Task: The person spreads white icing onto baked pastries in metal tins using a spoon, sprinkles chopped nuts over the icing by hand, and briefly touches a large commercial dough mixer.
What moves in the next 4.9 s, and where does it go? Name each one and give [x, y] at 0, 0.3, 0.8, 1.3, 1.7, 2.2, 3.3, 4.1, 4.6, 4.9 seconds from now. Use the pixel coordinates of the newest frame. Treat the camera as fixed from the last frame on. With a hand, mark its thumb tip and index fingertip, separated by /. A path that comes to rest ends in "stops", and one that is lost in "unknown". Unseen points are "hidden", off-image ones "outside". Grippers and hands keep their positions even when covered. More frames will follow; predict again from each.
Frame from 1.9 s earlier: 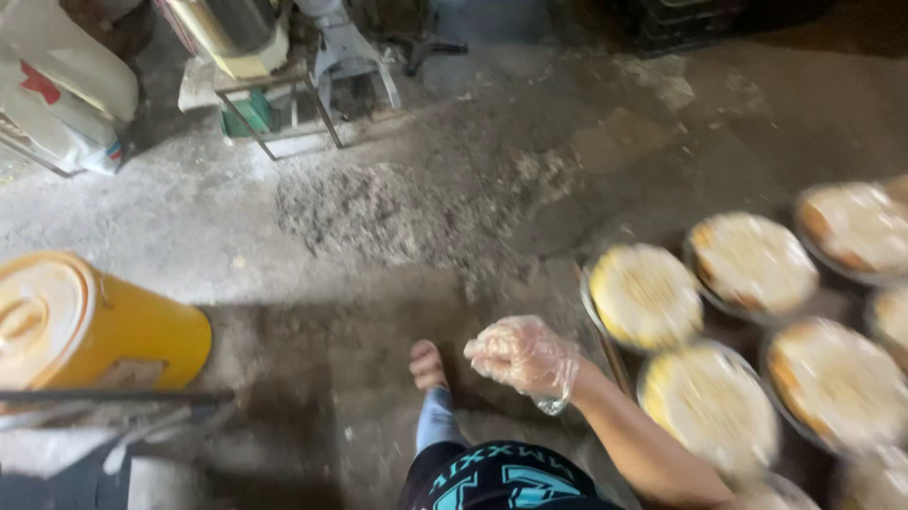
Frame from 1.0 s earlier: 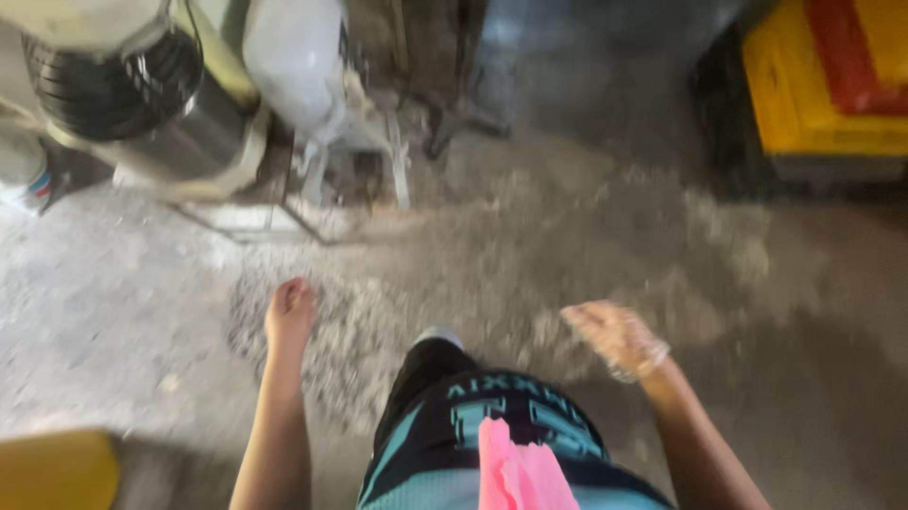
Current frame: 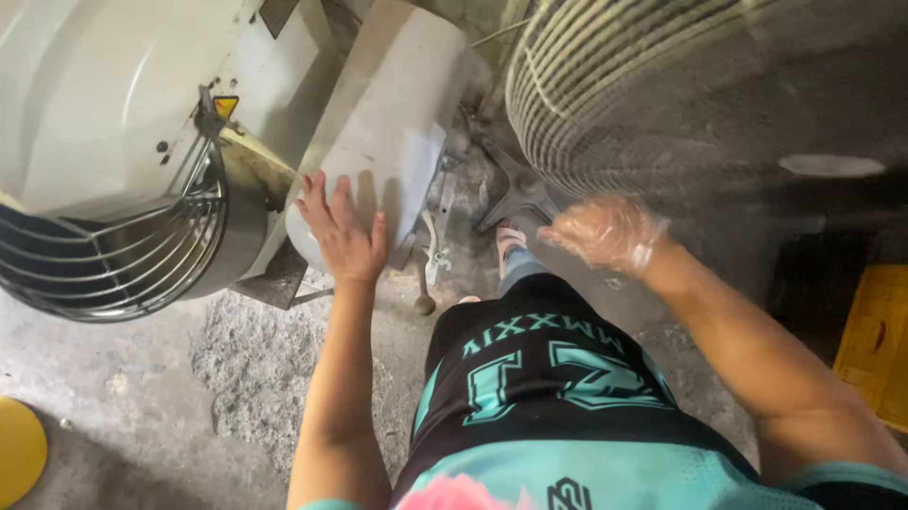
left hand: [387, 211]/[347, 180] [391, 237]/[346, 202] [384, 245]/[337, 214] [378, 260]/[326, 227] [379, 259]/[331, 226] [378, 274]/[330, 236] [408, 261]/[386, 228] [869, 249]/[894, 222] outside outside
right hand: [553, 244]/[567, 241] [549, 251]/[562, 250] [538, 253]/[553, 257] [504, 250]/[508, 242] [495, 240]/[517, 238] [498, 256]/[515, 255] [708, 228]/[686, 290] outside outside outside

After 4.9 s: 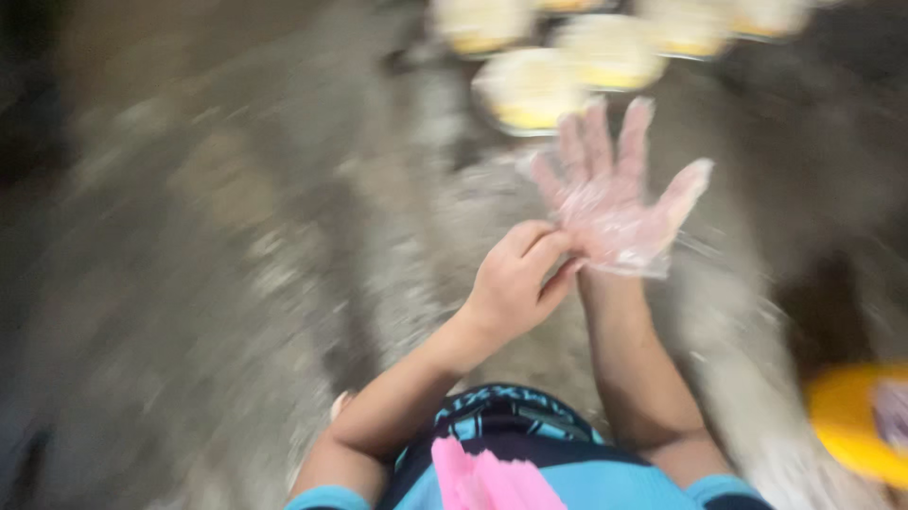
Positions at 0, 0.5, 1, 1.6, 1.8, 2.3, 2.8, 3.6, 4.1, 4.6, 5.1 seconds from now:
left hand: [577, 272]/[577, 247] [588, 265]/[617, 265] [772, 479]/outside [843, 450]/[884, 493] [861, 476]/[867, 486] [786, 375]/[778, 374] [819, 359]/[808, 363] outside [869, 364]/[856, 358] [898, 354]/[888, 341] outside/[897, 332]
right hand: [712, 168]/[642, 112] [734, 288]/[700, 243] outside outside outside outside outside outside outside outside outside

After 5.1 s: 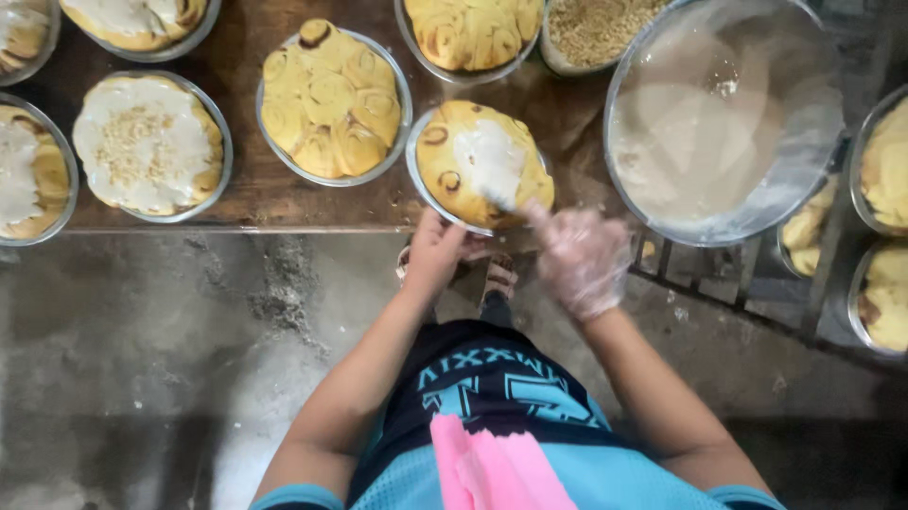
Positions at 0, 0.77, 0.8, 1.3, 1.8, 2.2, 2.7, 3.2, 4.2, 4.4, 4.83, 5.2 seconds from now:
small cinnamon-roll pastry in round metal tin: [480, 166] [485, 157] [484, 154] [483, 159] [477, 170] [470, 180] [466, 190] [491, 161] [450, 173] [453, 170] [453, 180] [437, 179]
metal spoon: [509, 205] [553, 166] [540, 161] [504, 190] [517, 230] [524, 214] [634, 178] [525, 178] [620, 196] [599, 199] [510, 184] [493, 194]
left hand: [462, 216]/[463, 199] [465, 221]/[462, 210] [466, 217]/[463, 206] [465, 218]/[463, 196] [449, 220]/[447, 201] [445, 226]/[444, 208] [411, 228]/[408, 218] [462, 223]/[457, 205] [422, 241]/[424, 236] [446, 238]/[444, 230] [448, 227]/[445, 214] [437, 223]/[435, 203]
right hand: [554, 230]/[540, 204] [583, 193]/[574, 174] [574, 197]/[564, 175] [538, 216]/[519, 193] [563, 231]/[540, 214] [543, 217]/[525, 204] [657, 208]/[644, 185] [563, 209]/[545, 193] [646, 214]/[634, 201] [616, 208]/[601, 196] [535, 210]/[517, 179] [518, 220]/[500, 193]

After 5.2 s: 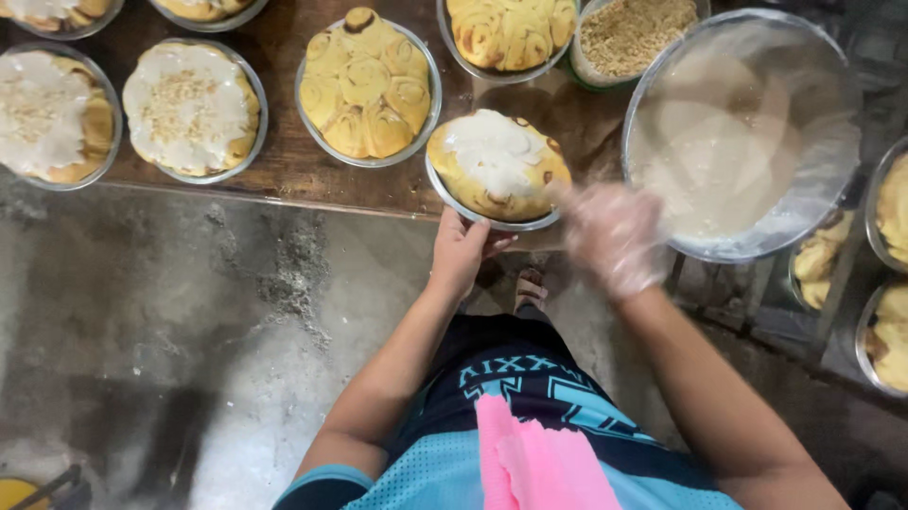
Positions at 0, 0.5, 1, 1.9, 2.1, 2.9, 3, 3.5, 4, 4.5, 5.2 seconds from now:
small cinnamon-roll pastry in round metal tin: [497, 170] [498, 178] [510, 167] [510, 167] [510, 167] [510, 167] [510, 167] [523, 175] [521, 193] [534, 158] [540, 164]
metal spoon: [546, 190] [638, 159] [636, 202] [683, 120] [684, 123] [655, 191] [608, 185] [564, 184] [567, 202] [591, 134] [591, 122]
left hand: [484, 216]/[483, 197] [443, 211]/[446, 197] [427, 231]/[420, 216] [397, 150]/[382, 120] [499, 175]/[507, 145] [463, 238]/[460, 235] [467, 238]/[468, 226] [490, 228]/[489, 217] [519, 216]/[511, 195] [526, 171]/[518, 164] [533, 175]/[536, 177]
right hand: [573, 216]/[557, 188] [671, 194]/[658, 185] [645, 206]/[631, 193] [711, 143]/[694, 133] [725, 125]/[712, 119] [665, 213]/[652, 198] [632, 211]/[616, 192] [580, 203]/[573, 201] [599, 212]/[575, 185] [606, 142]/[586, 133] [604, 152]/[591, 142]

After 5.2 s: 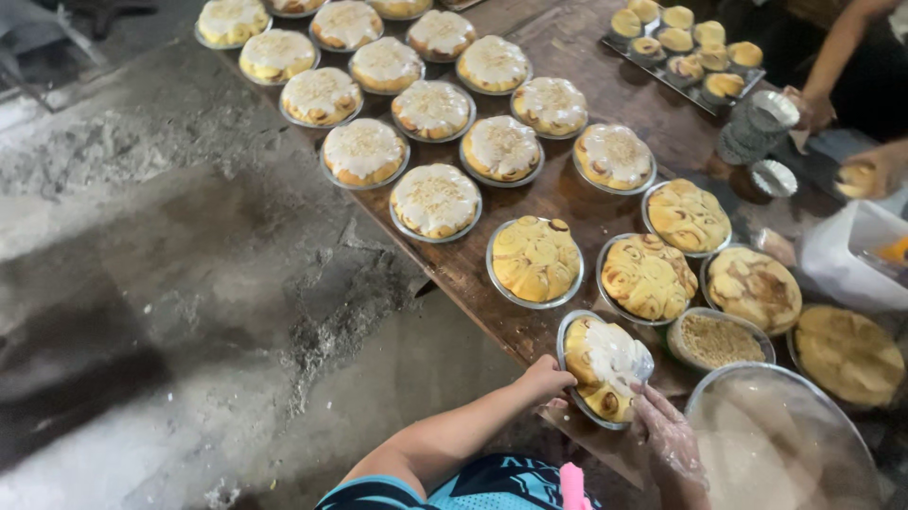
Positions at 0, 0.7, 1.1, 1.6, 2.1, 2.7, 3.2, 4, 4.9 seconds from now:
small cinnamon-roll pastry in round metal tin: [604, 368] [600, 363] [603, 363] [603, 364] [605, 362] [604, 358] [603, 358] [584, 354] [621, 362]
metal spoon: [641, 375] [655, 369] [656, 368] [663, 368] [662, 367] [659, 363] [659, 357] [701, 417] [612, 382]
left hand: [575, 380]/[574, 384] [566, 375]/[565, 378] [567, 373]/[566, 377] [568, 374]/[569, 379] [568, 374]/[570, 377] [568, 371]/[571, 374] [567, 368]/[570, 369] [521, 381]/[521, 379] [554, 380]/[556, 373]
right hand: [640, 402]/[632, 389] [647, 416]/[645, 399] [652, 406]/[643, 395] [653, 416]/[648, 399] [661, 404]/[649, 390] [659, 402]/[649, 388] [655, 397]/[644, 381] [692, 453]/[690, 438] [630, 424]/[622, 399]

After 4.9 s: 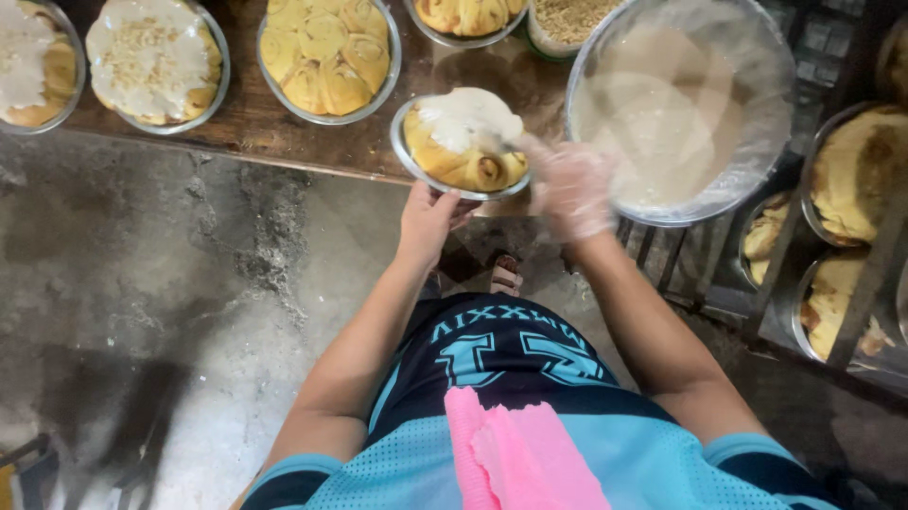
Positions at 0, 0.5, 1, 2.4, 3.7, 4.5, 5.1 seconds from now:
metal spoon: [505, 144] [483, 169] [490, 191] [490, 171] [500, 153] [499, 179] [530, 184]
left hand: [454, 186]/[454, 175] [454, 191]/[455, 176] [438, 184]/[437, 168] [471, 187]/[468, 170] [464, 189]/[462, 176] [457, 188]/[454, 178] [450, 193]/[450, 178]
right hand: [546, 174]/[526, 154] [514, 181]/[507, 171] [542, 202]/[525, 195] [519, 185]/[503, 170] [528, 176]/[517, 165] [544, 192]/[524, 177] [546, 186]/[522, 182]

